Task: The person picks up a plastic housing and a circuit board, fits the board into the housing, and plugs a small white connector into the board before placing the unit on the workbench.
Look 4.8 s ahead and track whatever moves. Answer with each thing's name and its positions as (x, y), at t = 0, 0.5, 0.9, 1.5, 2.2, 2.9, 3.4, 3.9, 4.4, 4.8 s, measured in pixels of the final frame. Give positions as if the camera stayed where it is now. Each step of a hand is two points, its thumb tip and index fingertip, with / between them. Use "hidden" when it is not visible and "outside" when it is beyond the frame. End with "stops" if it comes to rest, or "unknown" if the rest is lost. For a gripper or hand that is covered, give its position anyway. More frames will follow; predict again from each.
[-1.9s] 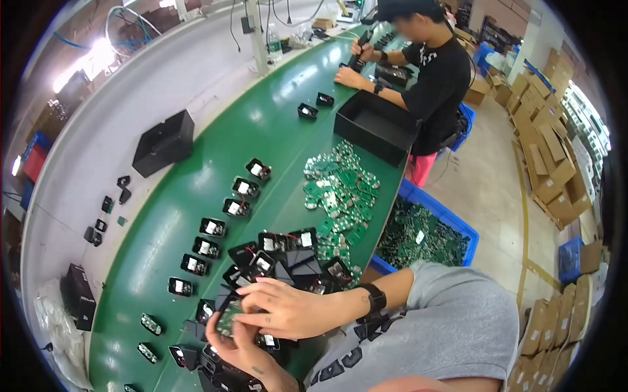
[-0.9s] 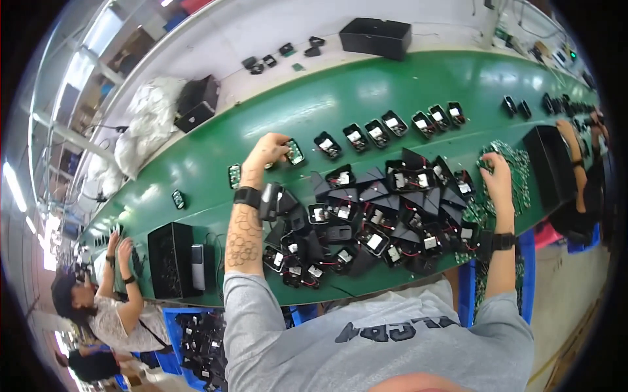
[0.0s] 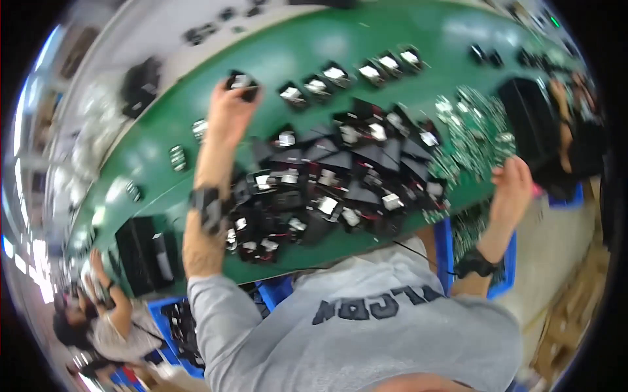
black housing with fitted circuit board: (244, 110) (184, 59) stops
black plastic housing: (241, 86) (277, 188) (341, 176) (368, 163) (361, 165) (355, 161) (354, 161) (354, 161) (369, 165) (363, 164)
green circuit board: (502, 167) (374, 163) (402, 163) (415, 166) (392, 177) (375, 181) (376, 175) (377, 179) (374, 167) (364, 162)
left hand: (241, 87)/(235, 72) (274, 209)/(273, 149) (351, 187)/(345, 136) (369, 173)/(376, 109) (363, 174)/(375, 115) (365, 164)/(368, 112) (362, 164)/(367, 112) (361, 157)/(364, 109) (387, 197)/(380, 132) (383, 188)/(354, 109)
right hand: (509, 161)/(510, 154) (382, 179)/(372, 129) (412, 169)/(402, 133) (416, 141)/(425, 126) (392, 146)/(405, 139) (374, 161)/(389, 147) (377, 157)/(390, 144) (378, 158)/(392, 145) (375, 153)/(385, 141) (364, 173)/(360, 126)

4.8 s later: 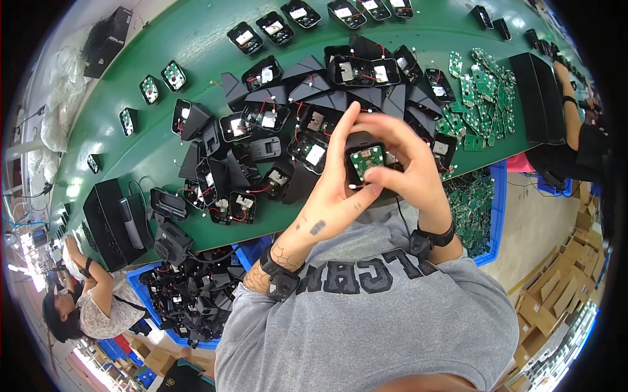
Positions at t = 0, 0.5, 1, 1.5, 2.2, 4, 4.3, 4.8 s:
black plastic housing: (366, 164) (380, 166) (373, 223) (342, 176) (357, 189) (361, 192) (362, 192) (354, 188)
green circuit board: (367, 162) (380, 164) (363, 171) (346, 178) (358, 189) (371, 199) (368, 197) (360, 193)
left hand: (386, 187)/(358, 109) (386, 187)/(377, 128) (366, 242)/(383, 232) (364, 188)/(316, 134) (382, 216)/(359, 167) (371, 207)/(367, 169) (371, 204)/(363, 166) (360, 204)/(352, 168)
right hand: (366, 173)/(363, 125) (376, 163)/(374, 127) (364, 239)/(361, 212) (372, 207)/(356, 201) (388, 192)/(388, 190) (388, 205)/(393, 199) (383, 198)/(384, 194) (370, 199)/(382, 178)

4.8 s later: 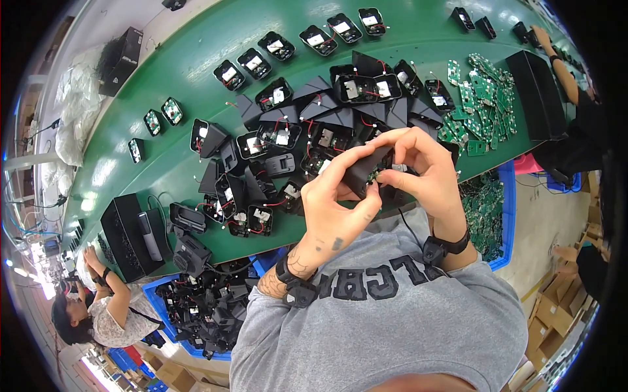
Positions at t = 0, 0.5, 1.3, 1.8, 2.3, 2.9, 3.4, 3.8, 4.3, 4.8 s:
black plastic housing: (368, 171) (385, 171) (371, 158) (359, 146) (198, 95) (206, 93) stops
green circuit board: (374, 176) (385, 171) (383, 160) (360, 149) (205, 94) stops
black plastic housing: (230, 75) (230, 75) (230, 75) (230, 75) (230, 75) (212, 88) (190, 71) (306, 173) (377, 192) (406, 141)
green circuit board: hidden hidden hidden hidden hidden hidden hidden (464, 163) (473, 145) (425, 191)
left hand: (374, 186)/(367, 148) (375, 175)/(391, 158) (378, 171)/(372, 132) (361, 156)/(344, 119) (202, 106)/(185, 78) (200, 81)/(192, 82) (175, 76)/(176, 69) (294, 171)/(301, 144) (380, 201)/(365, 147) (408, 150)/(391, 100)
right hand: (384, 182)/(398, 161) (410, 197)/(408, 187) (400, 165)/(401, 159) (377, 158)/(379, 148) (479, 107)/(476, 98) (454, 75)/(459, 67) (448, 184)/(456, 169) (455, 173)/(465, 160) (482, 147)/(484, 130) (423, 184)/(419, 157)

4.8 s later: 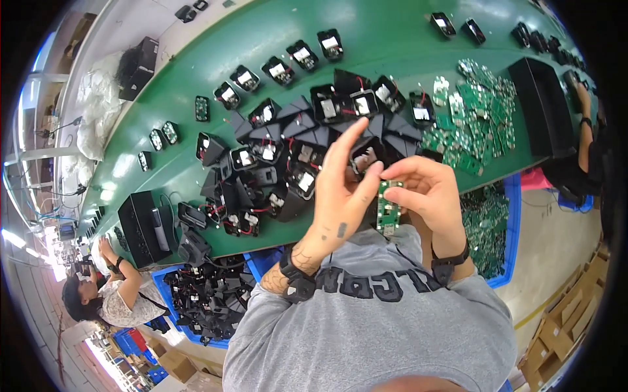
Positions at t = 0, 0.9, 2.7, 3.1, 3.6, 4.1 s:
black plastic housing: (366, 160) (344, 178) (358, 189) (361, 186) (366, 190) (374, 188)
green circuit board: (389, 207) (389, 162) (366, 195) (366, 187) (366, 191) (373, 191)
left hand: (374, 167)/(358, 120) (349, 188)/(347, 145) (358, 222)/(354, 139) (364, 215)/(355, 143) (374, 213)/(355, 141) (371, 209)/(354, 142)
right hand: (387, 200)/(385, 174) (393, 141)/(381, 137) (370, 178)/(364, 167) (370, 174)/(366, 162) (369, 185)/(364, 170) (376, 184)/(367, 154)

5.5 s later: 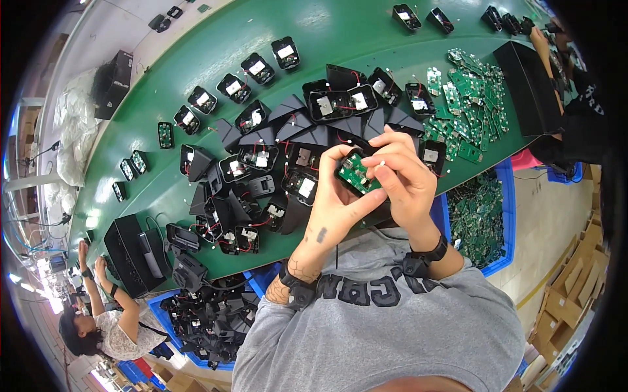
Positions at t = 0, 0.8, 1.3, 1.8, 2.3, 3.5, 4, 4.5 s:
black plastic housing: (358, 172) (356, 179) (354, 178) (360, 186) (366, 196) hidden (306, 40) (306, 40)
green circuit board: (359, 173) (364, 183) (361, 178) (367, 188) (366, 196) hidden (306, 40) (306, 40)
left hand: (379, 187)/(349, 147) (361, 194)/(355, 157) (358, 191)/(352, 151) (362, 202)/(360, 161) (355, 197)/(378, 179) (360, 57)/(352, 38) (333, 11)/outside unknown
right hand: (379, 168)/(371, 162) (378, 194)/(384, 188) (386, 187)/(387, 170) (370, 201)/(369, 170) (394, 212)/(393, 201) (401, 186)/(395, 170) (474, 153)/(477, 138) (441, 83)/(446, 69)

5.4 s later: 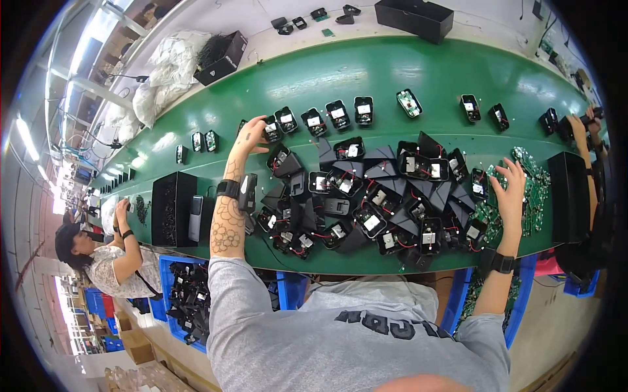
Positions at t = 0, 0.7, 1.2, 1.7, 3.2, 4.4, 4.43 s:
black plastic housing: (270, 129) (330, 194) (399, 224) (397, 228) (418, 241) (418, 230) (419, 231)
green circuit board: hidden (520, 192) (422, 247) (433, 244) (423, 239) (420, 231) (421, 231)
left hand: (264, 124)/(265, 122) (326, 198)/(327, 167) (410, 233)/(410, 196) (408, 236)/(409, 200) (427, 258)/(418, 202) (425, 247)/(419, 197) (427, 249)/(420, 199)
right hand: (494, 181)/(500, 172) (521, 192)/(524, 182) (435, 235)/(438, 222) (442, 224)/(442, 215) (431, 228)/(434, 214) (421, 247)/(424, 236) (425, 243)/(428, 233)

